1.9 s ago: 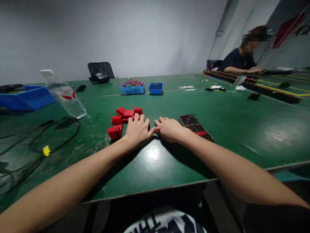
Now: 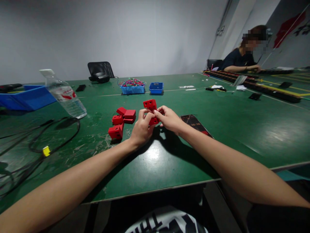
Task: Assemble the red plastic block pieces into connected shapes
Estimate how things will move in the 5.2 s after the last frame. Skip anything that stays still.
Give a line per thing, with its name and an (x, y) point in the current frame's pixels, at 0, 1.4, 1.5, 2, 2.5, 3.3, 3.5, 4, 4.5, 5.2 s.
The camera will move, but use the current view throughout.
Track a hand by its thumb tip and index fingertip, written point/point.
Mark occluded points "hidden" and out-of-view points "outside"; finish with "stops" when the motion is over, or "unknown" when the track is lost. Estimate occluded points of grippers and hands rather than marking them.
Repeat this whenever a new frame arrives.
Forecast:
red C-shaped plastic block: (152, 112) (155, 119) stops
left hand: (153, 122)/(156, 117) (154, 115)/(156, 122) (153, 115)/(156, 122) stops
right hand: (153, 111)/(155, 114) (154, 117)/(153, 119) (154, 116)/(154, 119) (154, 118)/(151, 119) stops

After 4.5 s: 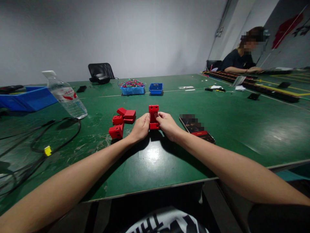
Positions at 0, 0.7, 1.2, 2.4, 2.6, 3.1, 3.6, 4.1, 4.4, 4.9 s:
red C-shaped plastic block: (154, 117) (153, 117) (153, 117) (157, 109) (154, 110) (152, 111) (149, 114) (152, 110) (156, 110) (154, 110)
left hand: (150, 114)/(155, 119) (151, 114)/(155, 119) (150, 114)/(155, 119) (156, 114)/(155, 118) (156, 116)/(151, 112) (155, 114)/(145, 107) (147, 108)/(144, 110) (155, 114)/(148, 109) (155, 116)/(151, 109) (154, 114)/(152, 110)
right hand: (153, 115)/(151, 117) (154, 116)/(151, 118) (153, 115)/(151, 118) (155, 107)/(156, 113) (159, 99)/(156, 109) (161, 105)/(159, 104) (154, 109)/(154, 112) (156, 110)/(151, 114) stops

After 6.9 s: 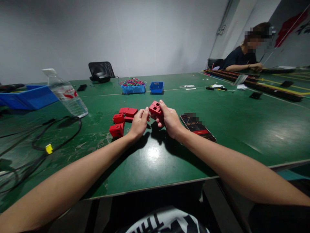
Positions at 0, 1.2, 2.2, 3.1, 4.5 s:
red C-shaped plastic block: (156, 111) (157, 110) (148, 113) (156, 115) (156, 115)
flat red plastic piece: (131, 112) (131, 112) (131, 112) hidden (150, 117)
left hand: (149, 107)/(150, 116) (156, 117)/(151, 111) (148, 106)/(152, 118) (146, 120)/(142, 109) (155, 127)/(153, 111)
right hand: (158, 99)/(154, 112) (166, 100)/(163, 108) (154, 107)/(153, 102) (153, 104)/(155, 106) (153, 105)/(155, 105)

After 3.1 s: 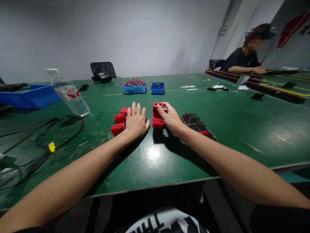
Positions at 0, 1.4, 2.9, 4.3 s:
flat red plastic piece: hidden (151, 116) (163, 104) (157, 104)
left hand: (148, 120)/(144, 108) (156, 127)/(154, 111) (160, 128)/(151, 108) (161, 129)/(151, 109)
right hand: (155, 104)/(157, 105) (154, 104)/(156, 105) (162, 110)/(162, 100) (160, 95)/(159, 102)

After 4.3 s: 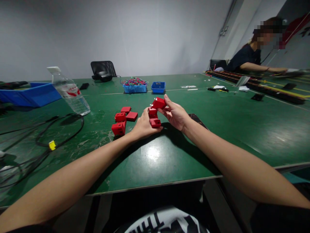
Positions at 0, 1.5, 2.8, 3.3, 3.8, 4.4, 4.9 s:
flat red plastic piece: (159, 103) (159, 102) (167, 106) (159, 107) (160, 107) (156, 112) (157, 114)
right hand: (162, 94)/(161, 101) (161, 101)/(161, 99) (171, 94)/(163, 105) (149, 114)/(158, 106) (150, 112)/(159, 105) (157, 101)/(162, 108) (156, 107)/(165, 112)

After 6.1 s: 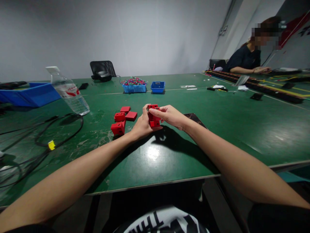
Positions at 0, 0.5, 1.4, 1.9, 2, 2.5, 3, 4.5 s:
right hand: (150, 109)/(153, 120) (148, 109)/(155, 120) (148, 113)/(155, 119) (150, 112)/(154, 119) (150, 112)/(154, 119) (153, 119)/(162, 118) (154, 119)/(157, 119) (147, 117)/(156, 120)

